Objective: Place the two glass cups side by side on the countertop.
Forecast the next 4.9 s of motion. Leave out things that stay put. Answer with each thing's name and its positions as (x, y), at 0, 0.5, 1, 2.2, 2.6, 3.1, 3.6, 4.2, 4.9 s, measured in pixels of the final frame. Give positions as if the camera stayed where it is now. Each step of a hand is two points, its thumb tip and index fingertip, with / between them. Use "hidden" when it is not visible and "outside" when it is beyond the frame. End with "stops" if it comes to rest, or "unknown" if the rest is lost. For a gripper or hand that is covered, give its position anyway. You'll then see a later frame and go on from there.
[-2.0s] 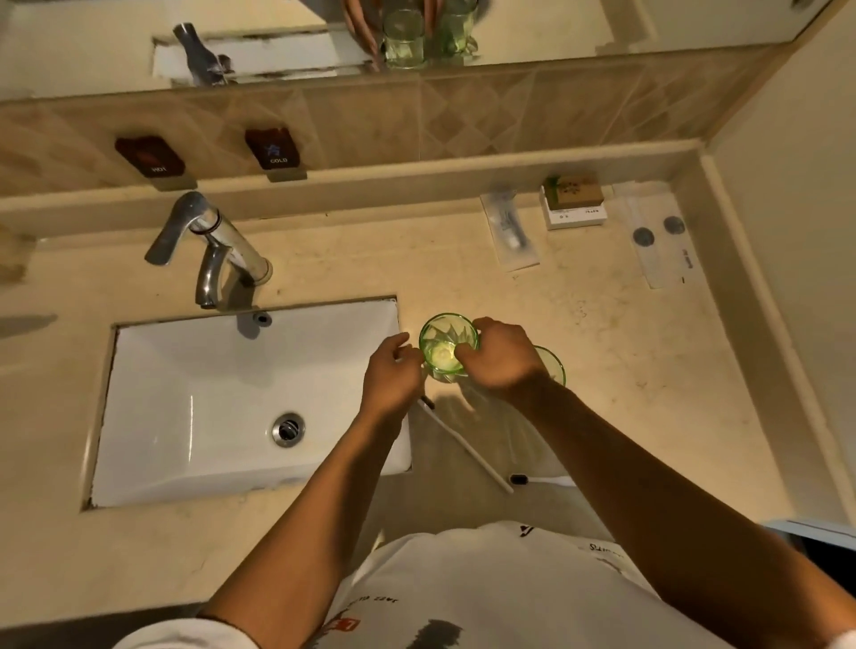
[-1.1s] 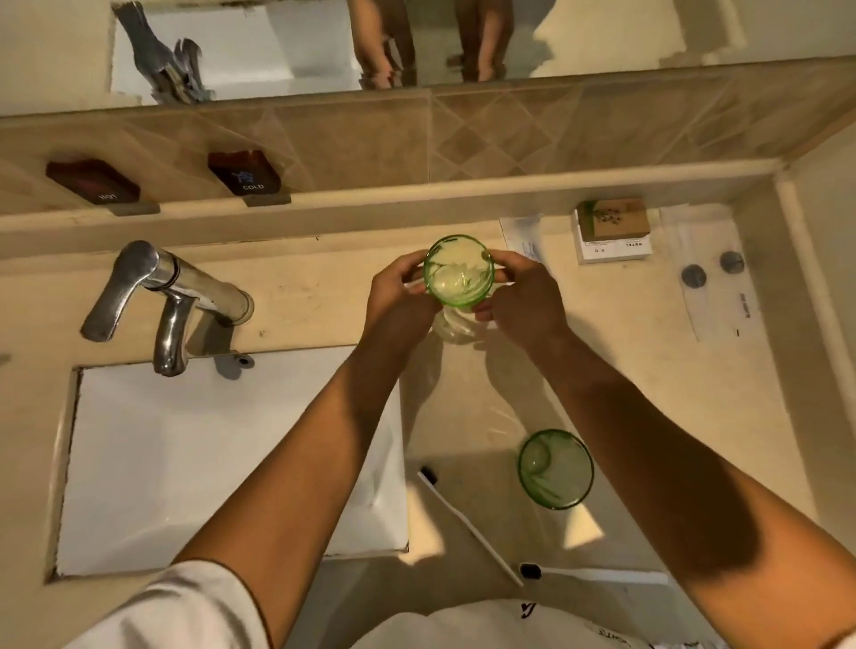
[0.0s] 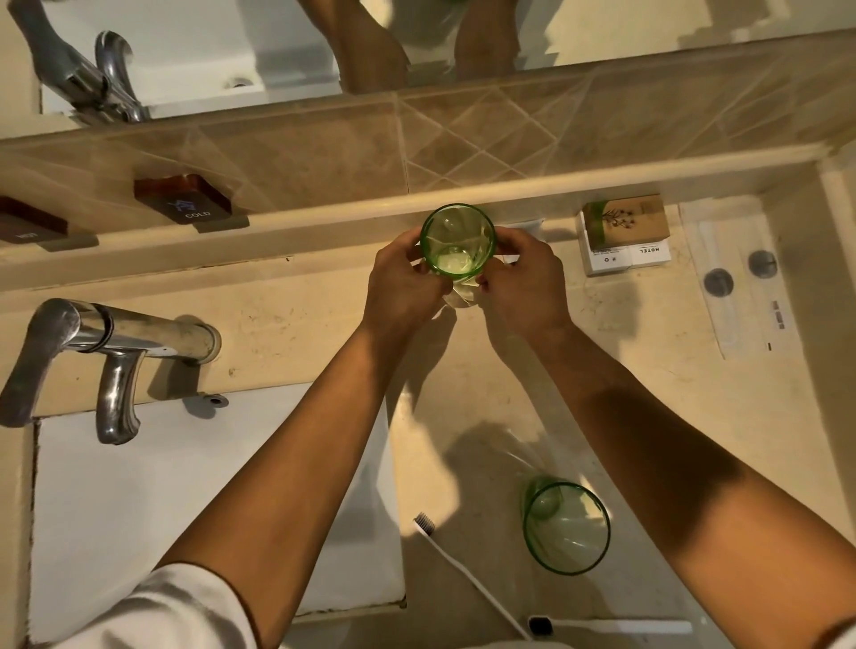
green glass cup: (564, 525) (564, 525) (564, 525) (498, 489) (375, 336) (365, 274) (362, 257) stops
left hand: (451, 285)/(450, 236) (448, 278)/(438, 238) (452, 409)/(463, 403) (469, 519)/(485, 474) (352, 380)/(350, 334) (339, 307)/(341, 268) (338, 294)/(342, 257) (344, 296)/(338, 260) (385, 511)/(395, 495)
right hand: (486, 257)/(490, 231) (484, 254)/(489, 226) (594, 369)/(573, 364) (489, 531)/(513, 447) (367, 381)/(387, 328) (358, 313)/(369, 274) (356, 295)/(375, 258) (354, 297)/(378, 263) (481, 518)/(481, 509)

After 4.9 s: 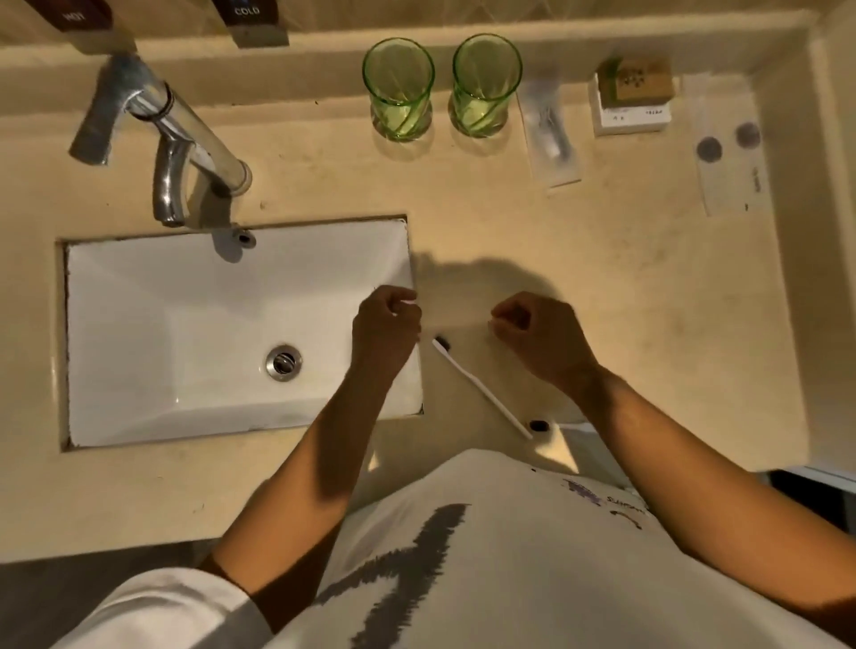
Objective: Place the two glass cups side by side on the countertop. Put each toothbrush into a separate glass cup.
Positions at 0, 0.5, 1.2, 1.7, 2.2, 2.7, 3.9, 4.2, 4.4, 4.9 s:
white toothbrush with black bristles: (481, 387) (481, 387) (477, 380) (488, 333) (513, 182) outside (508, 37) (511, 42) (517, 46) (510, 41)
left hand: (412, 315)/(421, 305) (471, 400)/(481, 400) (490, 400)/(494, 414) (486, 352)/(488, 352) (501, 196)/(511, 200) (493, 34)/(494, 26) (456, 219)/(454, 193) stops
right hand: (494, 328)/(495, 323) (535, 410)/(532, 400) (516, 415)/(513, 412) (511, 358)/(505, 346) (529, 201)/(527, 190) (514, 12)/(513, 3) (507, 55)/(508, 56) (508, 59)/(510, 62) (512, 57)/(514, 63) (508, 44)/(502, 59)

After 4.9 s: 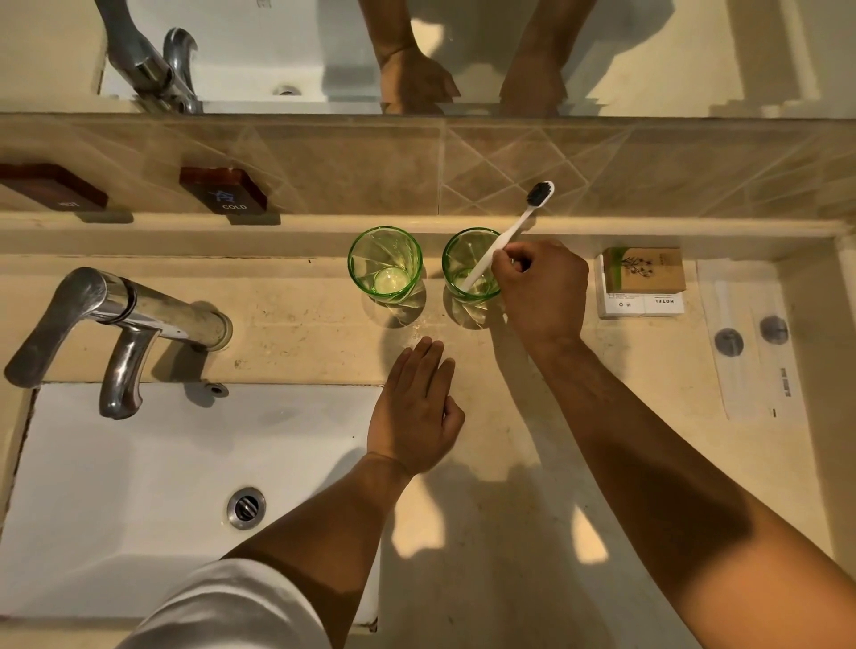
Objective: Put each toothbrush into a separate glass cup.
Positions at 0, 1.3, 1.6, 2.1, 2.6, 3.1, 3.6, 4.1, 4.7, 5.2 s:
white toothbrush with black bristles: outside outside outside outside outside (555, 446) (454, 247) (403, 239) (408, 242) (410, 238)
right hand: (502, 246)/(497, 254) (528, 239)/(523, 251) (555, 369)/(550, 361) (580, 638)/(565, 611) outside (543, 437)/(547, 437) (459, 241)/(459, 256) (407, 234)/(405, 257) (414, 235)/(411, 262) (416, 232)/(415, 256)

